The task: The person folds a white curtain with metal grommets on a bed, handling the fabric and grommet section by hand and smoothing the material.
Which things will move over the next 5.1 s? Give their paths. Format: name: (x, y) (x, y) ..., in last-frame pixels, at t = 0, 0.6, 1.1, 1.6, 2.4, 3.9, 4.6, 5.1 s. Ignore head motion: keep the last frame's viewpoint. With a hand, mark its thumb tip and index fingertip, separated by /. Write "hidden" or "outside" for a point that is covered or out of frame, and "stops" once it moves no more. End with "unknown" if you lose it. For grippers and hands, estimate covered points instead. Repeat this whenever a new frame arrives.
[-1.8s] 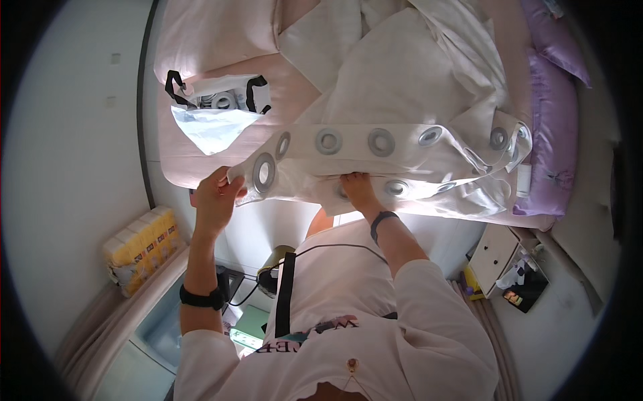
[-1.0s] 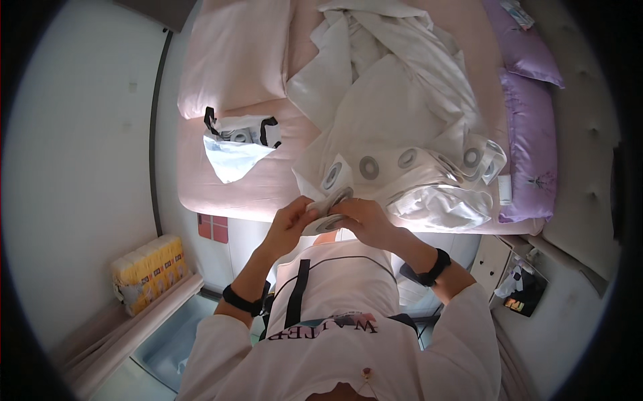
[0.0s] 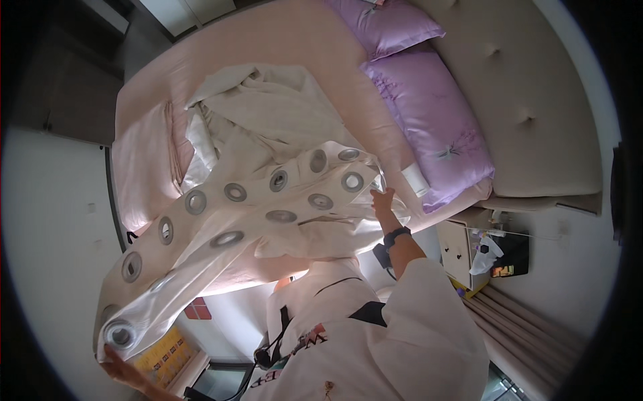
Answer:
white curtain with metal grommets: (271, 190) (269, 181) (276, 199) (272, 208) (315, 185) (288, 203) (267, 198) (273, 184)
left hand: (104, 348)/(98, 345) (81, 363)/(78, 368) (105, 378)/(103, 381) (119, 373)/(119, 378) (138, 378)/(125, 379) (92, 376)/(101, 383) (89, 363)/(90, 367) (87, 364)/(89, 370)
right hand: (372, 190)/(383, 188) (370, 170)/(379, 165) (454, 152)/(451, 141) (374, 177)/(381, 159) (513, 96)/(513, 95) (479, 107)/(475, 102) (432, 157)/(431, 160) (378, 192)/(379, 195)

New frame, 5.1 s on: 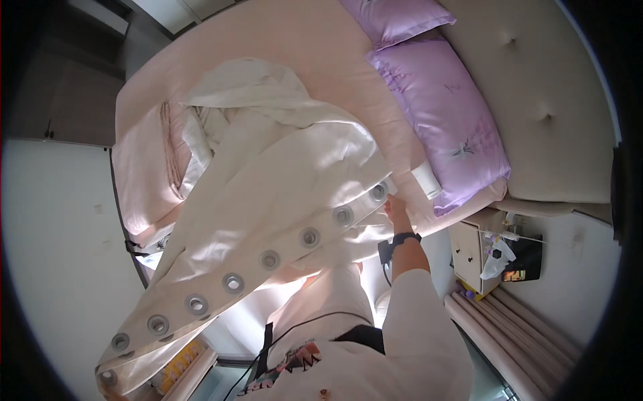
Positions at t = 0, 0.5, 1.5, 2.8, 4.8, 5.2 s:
white curtain with metal grommets: (271, 190) (272, 181) (180, 308) (175, 329) (286, 209) (288, 197)
left hand: (95, 367)/(97, 372) (107, 376)/(109, 382) (151, 347)/(149, 347) (141, 320)/(129, 317) (106, 378)/(77, 355) (303, 313)/(287, 303)
right hand: (387, 193)/(388, 197) (392, 183)/(391, 186) (212, 109)/(230, 99) (161, 306)/(144, 303) unknown

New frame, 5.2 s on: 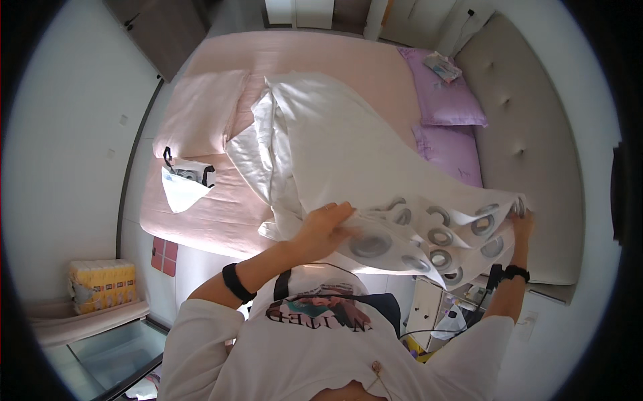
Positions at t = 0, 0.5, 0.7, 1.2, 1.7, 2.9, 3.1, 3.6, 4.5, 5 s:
white curtain with metal grommets: (352, 175) (358, 162) (356, 170) (338, 176) (330, 175) (391, 172) (402, 178) (407, 181) (402, 166) (398, 160)
left hand: (357, 229)/(350, 218) (397, 196)/(393, 190) (409, 216)/(409, 209) (427, 240)/(428, 235) (441, 241)/(444, 232) (360, 193)/(362, 210) (369, 207)/(373, 217) (350, 217)/(355, 215) (277, 160)/(266, 167) (337, 163)/(339, 164)
right hand: (513, 213)/(520, 210) (476, 182)/(476, 181) (427, 205)/(410, 215) (433, 219)/(425, 221) (452, 223)/(444, 223) (568, 200)/(567, 192) (583, 193)/(578, 184) (589, 195)/(586, 188) (586, 200)/(582, 195) (576, 218)/(576, 212)

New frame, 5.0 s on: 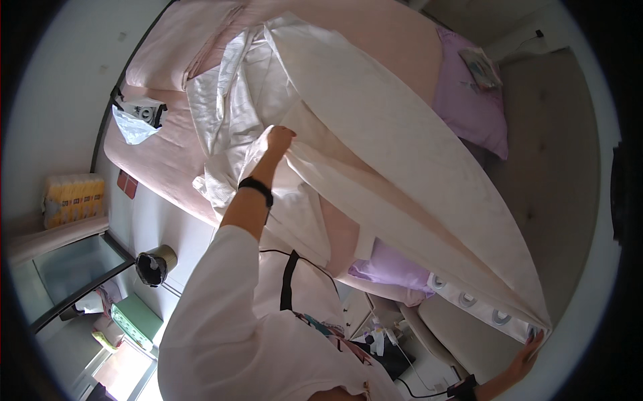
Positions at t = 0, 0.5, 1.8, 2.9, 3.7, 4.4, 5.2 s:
white curtain with metal grommets: (357, 160) (365, 166) (401, 208) (391, 223) (383, 214) (394, 217) (352, 154)
left hand: (290, 132)/(296, 133) (332, 125)/(329, 134) (435, 319)/(471, 299) (426, 292)/(437, 285) (423, 275)/(429, 272) (422, 261)/(437, 259) unknown
right hand: (536, 345)/(541, 336) (528, 359)/(528, 347) (466, 310)/(465, 294) (432, 302)/(433, 294) (420, 296)/(424, 292) (431, 299)/(438, 291) (435, 379)/(439, 380)

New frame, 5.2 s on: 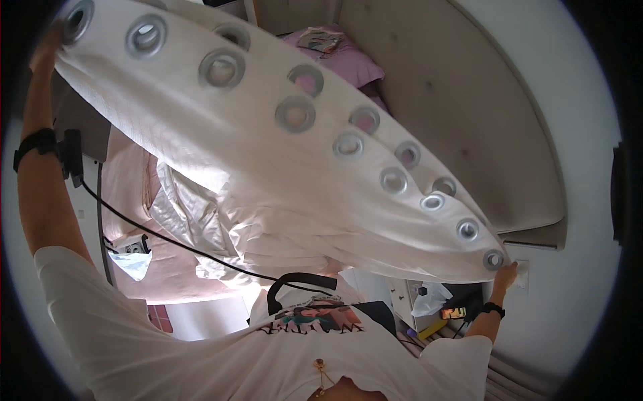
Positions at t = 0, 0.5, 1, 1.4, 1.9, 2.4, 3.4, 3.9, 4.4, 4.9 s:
white curtain with metal grommets: (281, 175) (266, 221) (262, 178) (231, 194) (293, 175) (302, 180) (253, 199) (295, 198) (296, 199) (277, 177)
right hand: (508, 265)/(513, 263) (497, 271)/(497, 271) (482, 197)/(496, 189) (484, 135)/(489, 113) unknown

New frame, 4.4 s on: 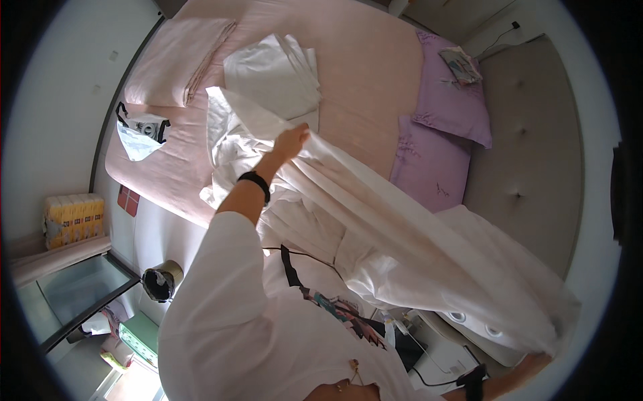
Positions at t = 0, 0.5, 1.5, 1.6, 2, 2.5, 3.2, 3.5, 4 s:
white curtain with metal grommets: (367, 216) (375, 194) (338, 203) (337, 197) (353, 214) (351, 212) (375, 226) (377, 214) (392, 223)
left hand: (308, 135)/(307, 131) (306, 83)/(305, 92) (384, 233)/(395, 223) (360, 215)/(372, 203) (242, 153)/(248, 145) (255, 215)/(252, 199) (390, 228)/(387, 222) (388, 240)/(387, 241) (403, 210)/(392, 196)
right hand: (536, 318)/(535, 320) (534, 250)/(530, 253) (434, 224)/(443, 209) (449, 224)/(458, 209) (505, 217)/(508, 208) (472, 200)/(469, 199) (386, 263)/(408, 241) (383, 262)/(409, 242) (385, 312)/(395, 296)

